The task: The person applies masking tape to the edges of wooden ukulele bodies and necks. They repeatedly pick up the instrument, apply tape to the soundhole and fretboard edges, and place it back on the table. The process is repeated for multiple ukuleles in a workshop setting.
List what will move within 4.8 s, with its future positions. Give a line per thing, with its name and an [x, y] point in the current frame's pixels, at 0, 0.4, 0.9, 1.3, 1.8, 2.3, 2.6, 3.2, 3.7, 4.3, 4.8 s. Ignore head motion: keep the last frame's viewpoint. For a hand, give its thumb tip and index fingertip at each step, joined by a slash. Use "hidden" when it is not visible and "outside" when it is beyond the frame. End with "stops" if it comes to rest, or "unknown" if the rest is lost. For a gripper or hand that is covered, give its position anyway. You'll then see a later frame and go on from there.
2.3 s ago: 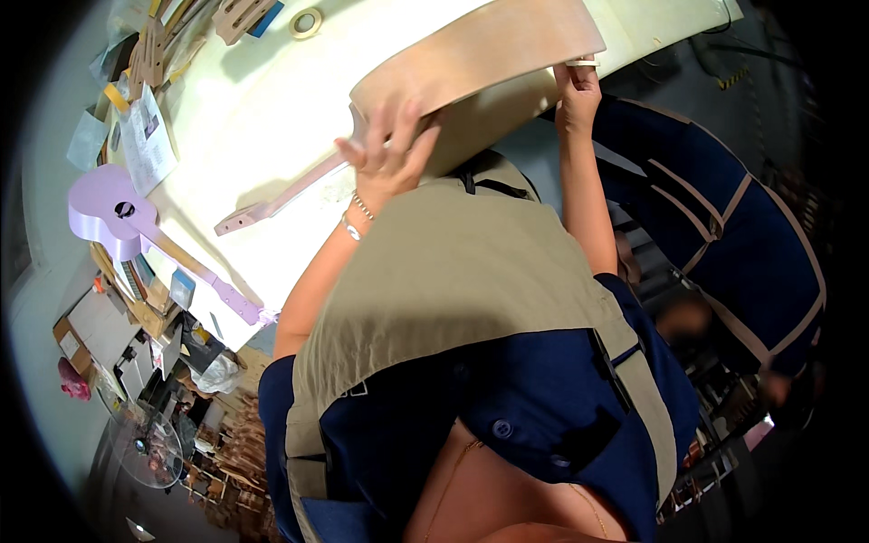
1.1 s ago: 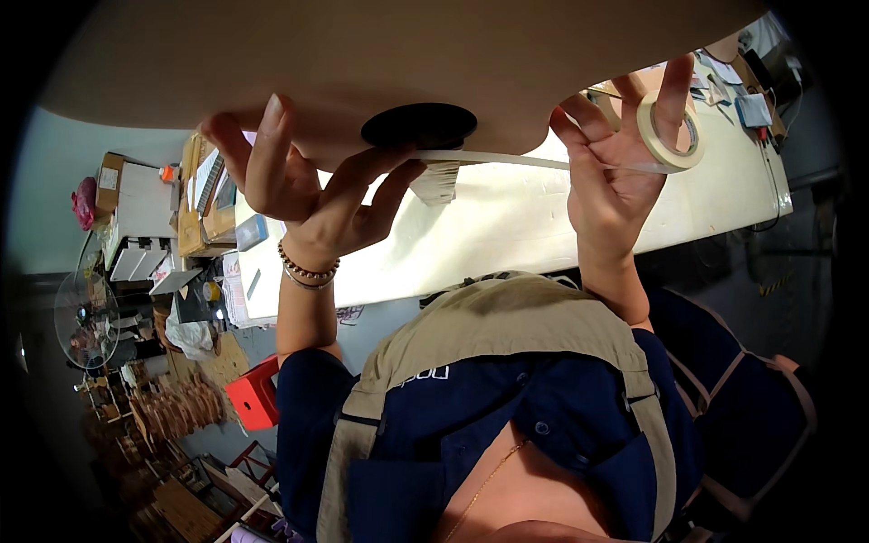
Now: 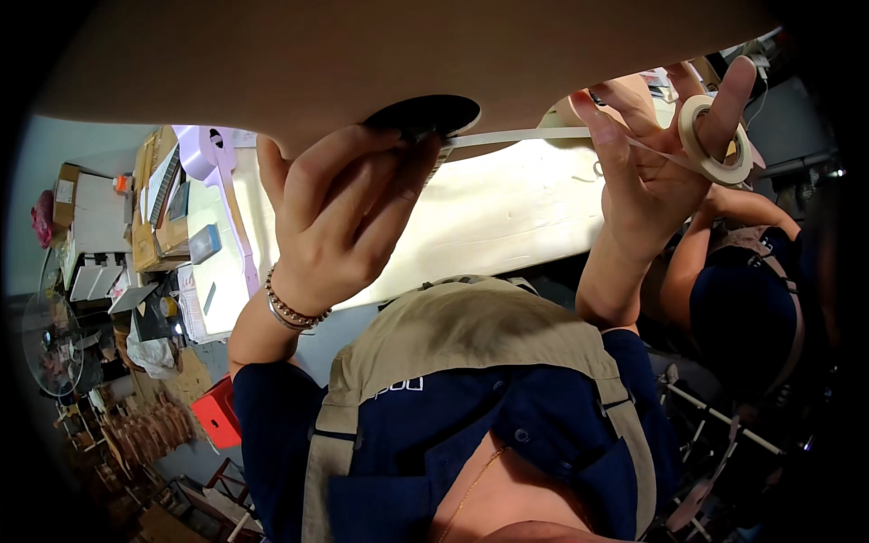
unfinished wooden ukulele: [414, 81] [400, 76] [231, 109] [346, 191] [365, 202] [365, 206] [369, 203] [373, 209] stops
roll of narrow masking tape: [716, 138] [681, 120] [364, 156] [440, 198] [460, 210] [465, 213] [473, 216] [585, 209] [583, 210] [629, 205] [583, 206]
left hand: [398, 167]/[428, 150] [396, 160]/[416, 139] [279, 164]/[265, 145] [363, 227]/[346, 226] [375, 232]/[364, 232] [367, 243]/[359, 238] [360, 239]/[360, 229] [366, 244]/[368, 230] [390, 249]/[399, 219] [372, 246]/[373, 230] [367, 249]/[391, 229]
right hand: [596, 113]/[732, 66] [572, 114]/[693, 54] [324, 210]/[340, 134] [432, 222]/[414, 179] [426, 218]/[440, 182] [450, 219]/[449, 189] [455, 220]/[463, 187] [566, 204]/[587, 190] [563, 206]/[585, 191] [606, 197]/[639, 177] [565, 201]/[586, 188]

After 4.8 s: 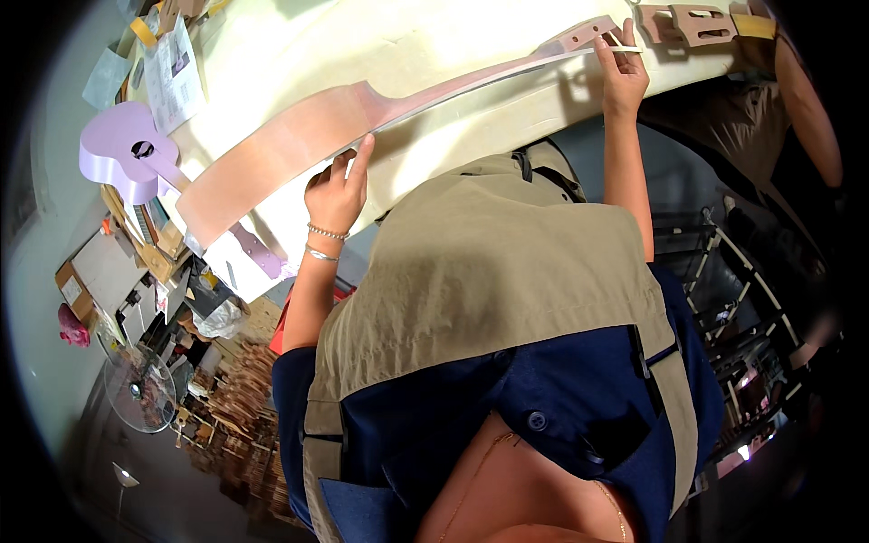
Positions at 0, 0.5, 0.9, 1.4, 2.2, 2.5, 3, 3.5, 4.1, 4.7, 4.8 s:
unfinished wooden ukulele: [342, 118] [344, 117] [344, 119] [346, 121] [323, 110] [341, 113] [324, 129] [327, 129] [330, 124] [286, 45] [314, 30]
roll of narrow masking tape: [625, 49] [625, 57] [623, 57] [618, 56] [623, 104] [639, 90] [618, 64] stops
left hand: [353, 163]/[369, 135] [379, 165]/[371, 127] [399, 158]/[396, 114] [490, 115]/[520, 69] [531, 67]/[525, 64] [484, 86]/[475, 57] [482, 79]/[468, 46] [480, 80]/[469, 54] [292, 161]/[274, 142] outside outside
right hand: [597, 41]/[622, 21] [600, 49]/[624, 25] [592, 47]/[619, 24] [588, 48]/[614, 23] [601, 85]/[620, 79] [619, 97]/[630, 90] [499, 81]/[503, 18] [506, 77]/[508, 19] [524, 65]/[512, 31] [467, 3]/outside [481, 24]/outside

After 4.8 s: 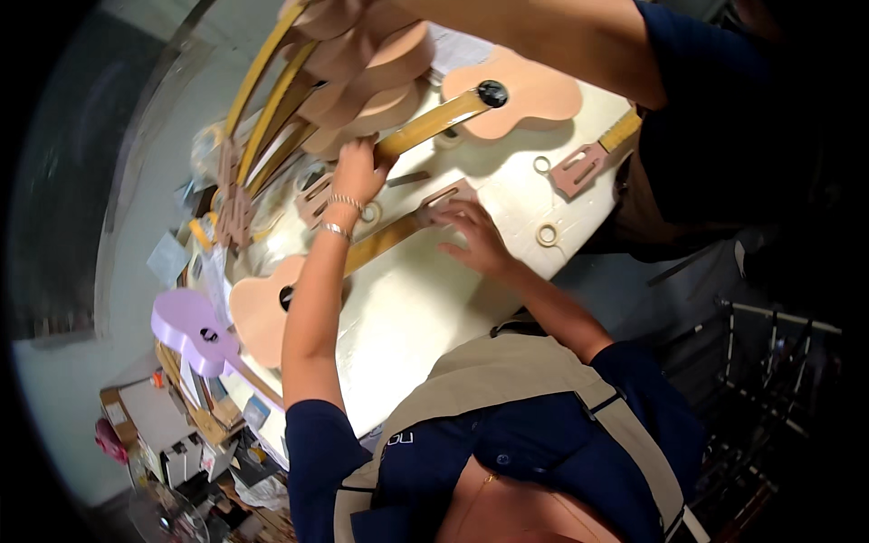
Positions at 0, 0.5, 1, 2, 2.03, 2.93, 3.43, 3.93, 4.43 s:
unfinished wooden ukulele: [468, 105] [469, 122] [432, 309] [411, 322] [410, 318] [432, 295] [427, 299] [423, 298] [432, 292]
roll of narrow masking tape: [547, 235] [545, 234] [572, 285] [461, 339] [468, 336] [602, 227] [601, 233] [588, 237] [584, 241]
left hand: [393, 158]/[377, 138] [403, 161]/[388, 162] [409, 358]/[397, 344] [409, 369]/[406, 364] [411, 369]/[407, 364] [335, 368]/[339, 368] [335, 374]/[330, 370] [353, 374]/[357, 356] [408, 341]/[411, 332]
right hand: [443, 247]/[441, 218] [551, 248]/[558, 241] [580, 285]/[570, 280] [422, 354]/[431, 324] [422, 354]/[431, 323] [579, 237]/[602, 201] [577, 240]/[600, 206] [563, 245]/[587, 209] [558, 247]/[584, 211]

